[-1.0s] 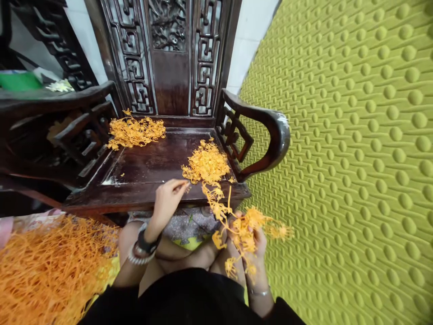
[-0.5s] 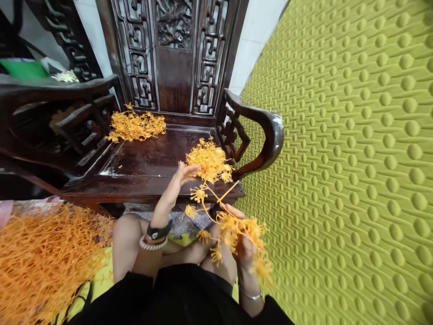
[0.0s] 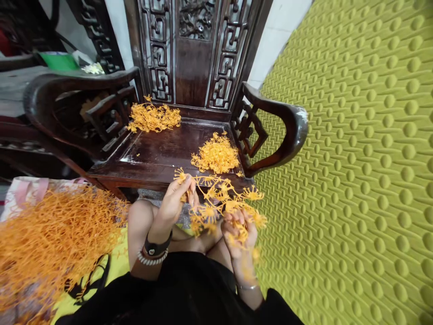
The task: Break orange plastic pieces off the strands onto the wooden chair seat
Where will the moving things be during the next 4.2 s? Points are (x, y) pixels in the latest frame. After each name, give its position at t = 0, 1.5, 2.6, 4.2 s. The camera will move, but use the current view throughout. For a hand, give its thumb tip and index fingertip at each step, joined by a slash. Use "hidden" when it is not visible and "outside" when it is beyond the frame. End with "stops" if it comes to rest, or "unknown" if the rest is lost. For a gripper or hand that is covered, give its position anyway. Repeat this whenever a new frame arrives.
orange plastic branching strand: (220, 206) (195, 216) (173, 230) (147, 221)
left hand: (192, 175)/(192, 189) (194, 200)/(195, 206) (174, 210)/(175, 228) (145, 198)/(143, 207)
right hand: (244, 209)/(239, 224) (194, 186)/(206, 176) (278, 143)/(273, 170) (184, 205)/(182, 205)

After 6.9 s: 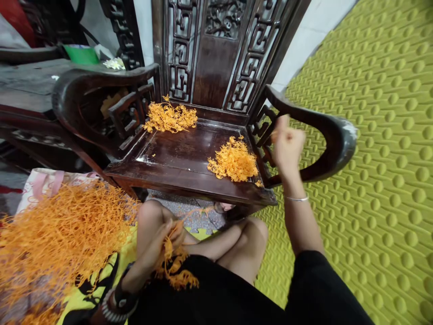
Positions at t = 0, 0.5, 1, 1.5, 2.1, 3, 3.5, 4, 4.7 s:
orange plastic branching strand: (175, 257) (191, 224) (201, 243) (202, 227) (208, 210) (215, 211) (208, 229) (200, 248) (194, 254)
left hand: (175, 217)/(172, 238) (179, 211)/(182, 199) (198, 215)/(201, 209) (203, 214)/(200, 207) (199, 212)/(204, 214) (204, 209)/(208, 203) (205, 220)/(209, 223) (203, 214)/(202, 228) (204, 224)/(199, 240)
right hand: (288, 118)/(285, 143) (226, 167)/(228, 157) (201, 233)/(188, 204) (211, 195)/(209, 203) (199, 215)/(198, 200) (204, 219)/(207, 210) (235, 211)/(237, 233) (230, 196)/(230, 203) (316, 180)/(291, 193)

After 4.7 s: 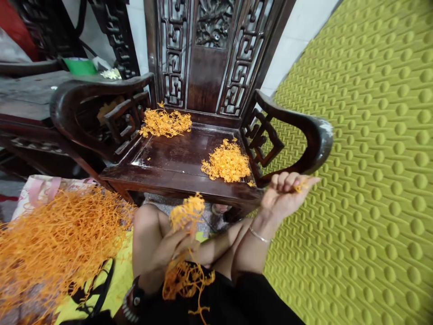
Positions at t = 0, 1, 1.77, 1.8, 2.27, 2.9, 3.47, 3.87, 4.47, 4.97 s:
orange plastic branching strand: (184, 253) (181, 252) (181, 284) (176, 287) (174, 273) (177, 218) (190, 278) (180, 264) (170, 250) (174, 241)
pile of small orange plastic pieces: (227, 162) (227, 162) (227, 162) (227, 162) (227, 162) (227, 162) (227, 162) (227, 162) (226, 163) (226, 151)
left hand: (194, 224)/(190, 239) (194, 218)/(191, 227) (198, 240)/(195, 256) (193, 238)/(190, 253) (180, 213)/(178, 227) (180, 217)/(178, 209) (214, 276)/(200, 279) unknown
right hand: (294, 178)/(275, 191) (195, 178)/(184, 195) (312, 145)/(297, 174) (320, 141)/(300, 169) (217, 147)/(211, 169) (195, 183)/(194, 202) (255, 220)/(242, 253) (265, 164)/(248, 174) (207, 190)/(211, 172) (212, 161)/(219, 147)

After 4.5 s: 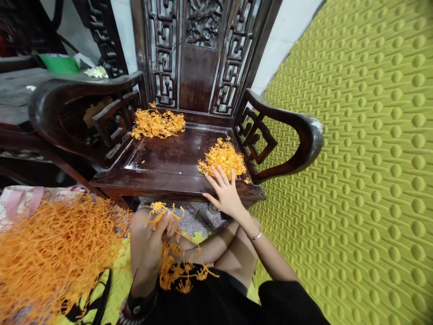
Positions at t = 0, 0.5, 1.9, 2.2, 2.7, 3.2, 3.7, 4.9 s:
orange plastic branching strand: (175, 253) (178, 243) (181, 251) (179, 255) (182, 256) (175, 267) (187, 251) (203, 258)
pile of small orange plastic pieces: (223, 160) (222, 148) stops
left hand: (169, 213)/(167, 232) (176, 208)/(171, 227) (179, 210)/(173, 232) (181, 208)/(175, 230) (193, 213)/(194, 236) (176, 218)/(175, 246) (198, 208)/(186, 227) (203, 219)/(199, 241)
right hand: (206, 188)/(208, 170) (208, 159)/(214, 144) (197, 176)/(195, 164) (208, 171)/(207, 169) (191, 197)/(198, 210) (271, 157)/(264, 176) (211, 174)/(210, 171) (218, 204)/(217, 212)

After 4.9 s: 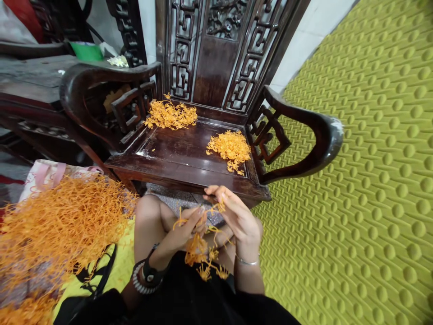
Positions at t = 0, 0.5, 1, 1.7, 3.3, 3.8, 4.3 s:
orange plastic branching strand: (202, 242) hidden hidden (161, 201) (145, 264) (183, 217) (199, 196)
right hand: (221, 195)/(219, 203) (225, 218)/(222, 233) (240, 161)/(241, 156) (167, 221)/(164, 195) (245, 181)/(239, 172) (210, 187)/(210, 162) (201, 191)/(192, 187)

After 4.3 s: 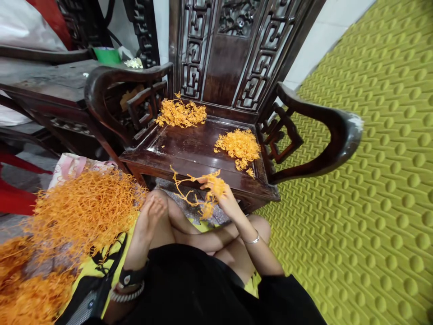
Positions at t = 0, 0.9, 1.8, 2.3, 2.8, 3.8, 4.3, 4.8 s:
orange plastic branching strand: (204, 191) (204, 202) (186, 217) (200, 204) (214, 211) (190, 236) (175, 191) (187, 197)
left hand: (155, 197)/(156, 195) (185, 186)/(186, 202) (174, 186)/(183, 180) (186, 194)/(194, 193) (220, 225)/(217, 218) (176, 213)/(176, 234) (176, 196)/(184, 196) (196, 206)/(202, 210)
right hand: (206, 186)/(198, 183) (209, 194)/(207, 197) (218, 205)/(207, 215) (210, 209)/(222, 182) (229, 174)/(223, 182) (293, 133)/(276, 144) (239, 162)/(247, 159) (198, 177)/(186, 180)

